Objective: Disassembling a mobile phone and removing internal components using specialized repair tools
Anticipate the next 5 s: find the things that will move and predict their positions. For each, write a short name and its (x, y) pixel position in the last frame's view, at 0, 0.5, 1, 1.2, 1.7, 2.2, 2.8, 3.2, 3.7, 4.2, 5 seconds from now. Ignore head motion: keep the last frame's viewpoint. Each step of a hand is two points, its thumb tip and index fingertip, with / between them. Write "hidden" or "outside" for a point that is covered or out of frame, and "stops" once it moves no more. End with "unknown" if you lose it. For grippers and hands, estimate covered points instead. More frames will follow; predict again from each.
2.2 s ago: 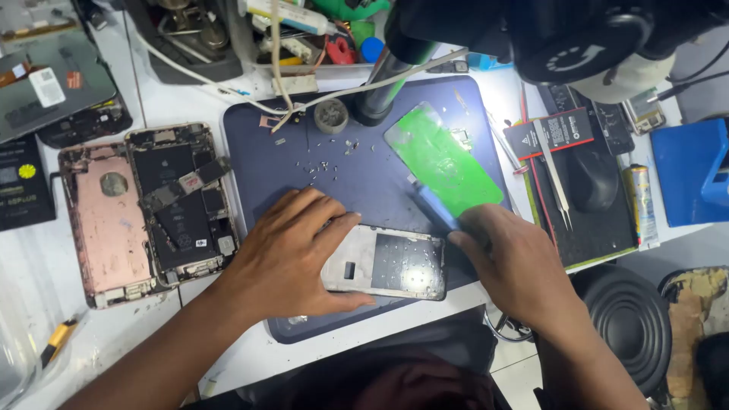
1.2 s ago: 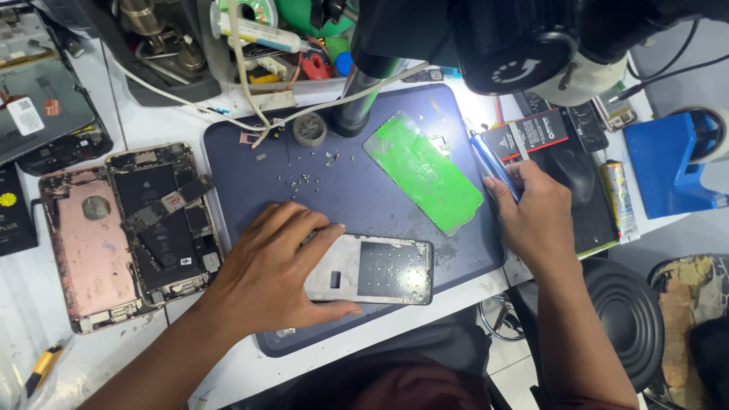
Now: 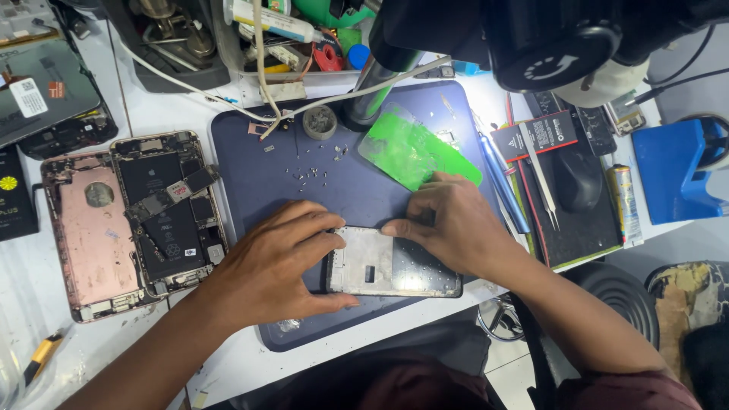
left hand: (355, 306)/(343, 245) (358, 307)/(336, 252) (360, 308)/(339, 252) (358, 308)/(335, 255) (360, 306)/(327, 261) (366, 303)/(333, 249) (368, 305)/(332, 251) (372, 306)/(340, 240) (373, 304)/(338, 245) (370, 307)/(339, 246) (371, 309)/(339, 241)
right hand: (381, 236)/(423, 232) (374, 208)/(423, 222) (388, 231)/(405, 233) (372, 230)/(410, 230) (347, 228)/(403, 227) (359, 245)/(354, 220) (379, 205)/(380, 204) (368, 231)/(385, 231) (347, 228)/(386, 230) (357, 194)/(400, 215) (367, 215)/(364, 212)

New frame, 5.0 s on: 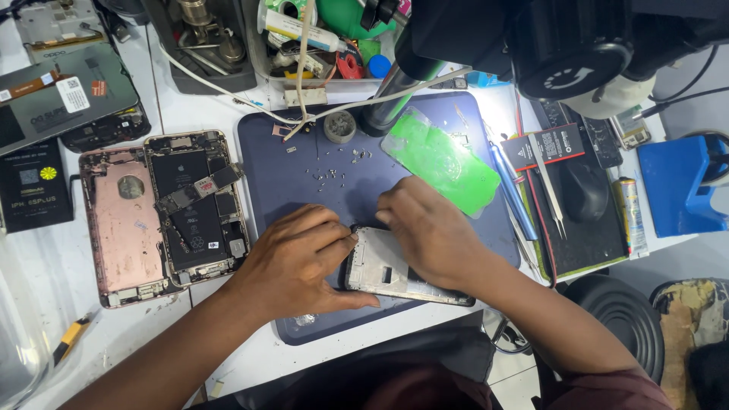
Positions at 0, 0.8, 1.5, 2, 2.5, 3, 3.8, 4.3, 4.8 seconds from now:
left hand: (384, 306)/(354, 240) (387, 303)/(358, 244) (386, 307)/(361, 238) (385, 308)/(353, 247) (387, 308)/(355, 245) (387, 308)/(354, 243) (388, 305)/(373, 231) stops
right hand: (382, 215)/(379, 213) (358, 224)/(388, 227) (368, 232)/(364, 223) (366, 227)/(370, 222) (402, 211)/(403, 219) (442, 225)/(443, 225) (438, 242)/(467, 251) (409, 229)/(456, 239) (463, 244)/(463, 245)

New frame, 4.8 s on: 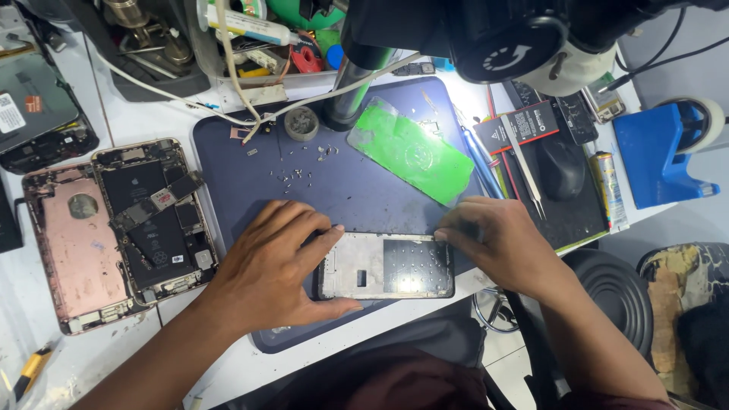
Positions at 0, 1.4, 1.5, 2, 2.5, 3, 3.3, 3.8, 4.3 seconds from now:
right hand: (438, 235)/(439, 235) (388, 232)/(454, 241) (422, 213)/(470, 234) (432, 234)/(445, 238) (400, 233)/(453, 236) (445, 235)/(449, 238) (437, 233)/(444, 235) (419, 234)/(461, 240) (417, 206)/(461, 225)

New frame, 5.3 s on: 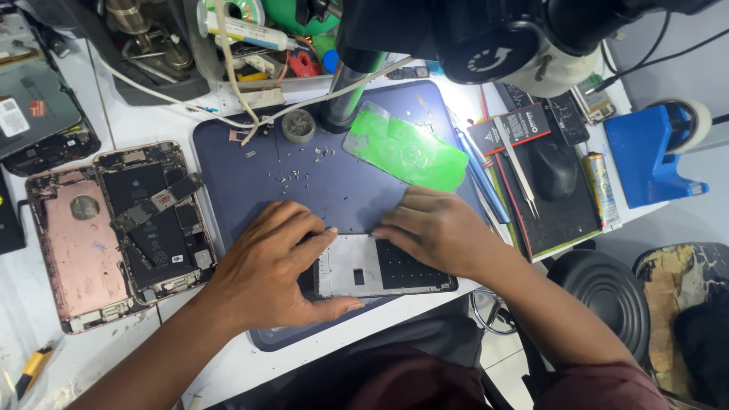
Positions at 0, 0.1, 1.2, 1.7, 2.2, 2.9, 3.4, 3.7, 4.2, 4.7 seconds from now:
silver and black phone frame: (383, 265) (384, 266) (386, 265) (384, 266) (377, 271) (353, 266) (344, 257) stops
metal tweezers: (516, 167) (516, 167) (516, 167) (516, 167) (516, 167) (543, 164) (509, 265) (479, 261) (487, 258) (475, 262)
left hand: (362, 306)/(336, 236) (363, 304)/(336, 235) (362, 304)/(336, 238) (362, 305)/(335, 236) (357, 309)/(338, 237) (336, 302)/(331, 223) (382, 308)/(376, 272) (378, 299)/(374, 269) stops
right hand: (380, 232)/(380, 222) (406, 206)/(387, 196) (387, 222)/(387, 210) (383, 246)/(390, 228) (436, 213)/(443, 206) (554, 198)/(557, 198) (451, 269)/(470, 257) (422, 251)/(407, 238) (427, 249)/(416, 245) (419, 248)/(405, 246)

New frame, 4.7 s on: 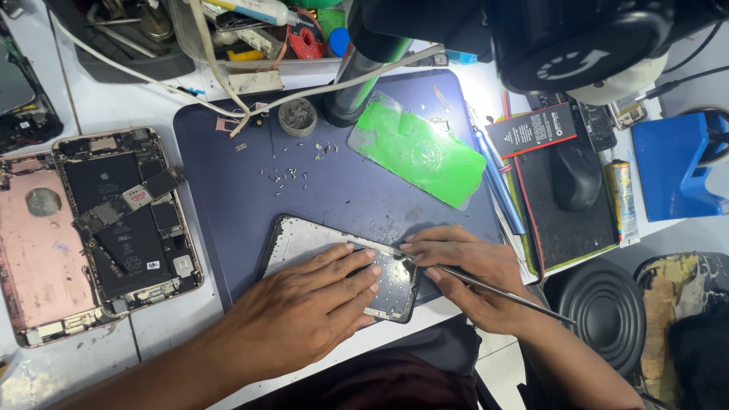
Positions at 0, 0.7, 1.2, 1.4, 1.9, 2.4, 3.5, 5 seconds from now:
silver and black phone frame: (341, 269) (338, 270) (340, 268) (339, 270) (339, 271) (340, 271) (340, 274) (365, 279)
metal tweezers: (497, 290) (412, 268) (362, 256) (361, 236) (355, 219) (347, 193) (324, 153) (473, 281)
left hand: (382, 318)/(377, 288) (371, 316)/(375, 280) (370, 317)/(372, 282) (371, 315)/(374, 277) (372, 318)/(375, 276) (373, 319)/(374, 280) (374, 322)/(371, 283) (299, 201)/(300, 222)
right hand: (432, 270)/(415, 264) (360, 251)/(340, 239) (314, 243)/(294, 227) (312, 228)/(291, 227) (303, 229)/(282, 223) (292, 224)/(273, 215) (290, 209)/(277, 211) (388, 259)/(372, 253)

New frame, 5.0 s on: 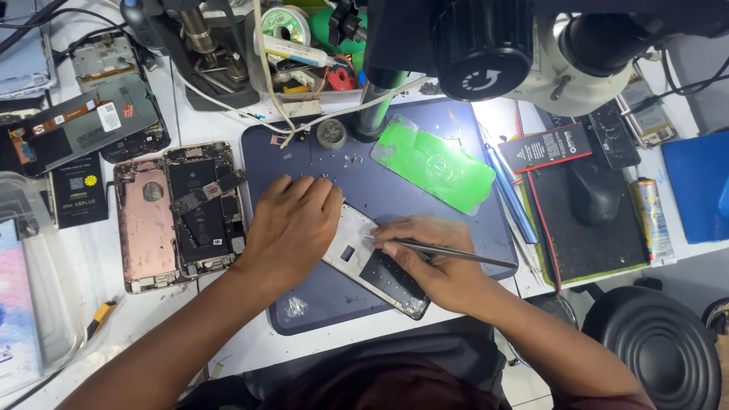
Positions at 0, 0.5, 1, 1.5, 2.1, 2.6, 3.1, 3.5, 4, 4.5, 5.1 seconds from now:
silver and black phone frame: (370, 260) (368, 261) (368, 260) (368, 260) (370, 261) (361, 280) (371, 280) (364, 280) stops
metal tweezers: (447, 253) (443, 252) (443, 253) (443, 254) (453, 256) (511, 240) (506, 278) (489, 284) (485, 283) (471, 276) (460, 267)
left hand: (323, 197)/(323, 213) (332, 194)/(322, 207) (322, 192)/(317, 211) (328, 186)/(309, 191) (337, 236)/(312, 221) (361, 207)/(363, 212) (421, 300)/(392, 240) (402, 295)/(397, 248) stops
right hand: (387, 240)/(374, 236) (386, 240)/(373, 235) (387, 239)/(374, 235) (388, 242)/(375, 237) (392, 246)/(380, 238) (436, 220)/(422, 212) (446, 254)/(434, 238) (436, 256)/(423, 243) (435, 254)/(423, 245) (424, 248)/(409, 241) (405, 240)/(394, 228)

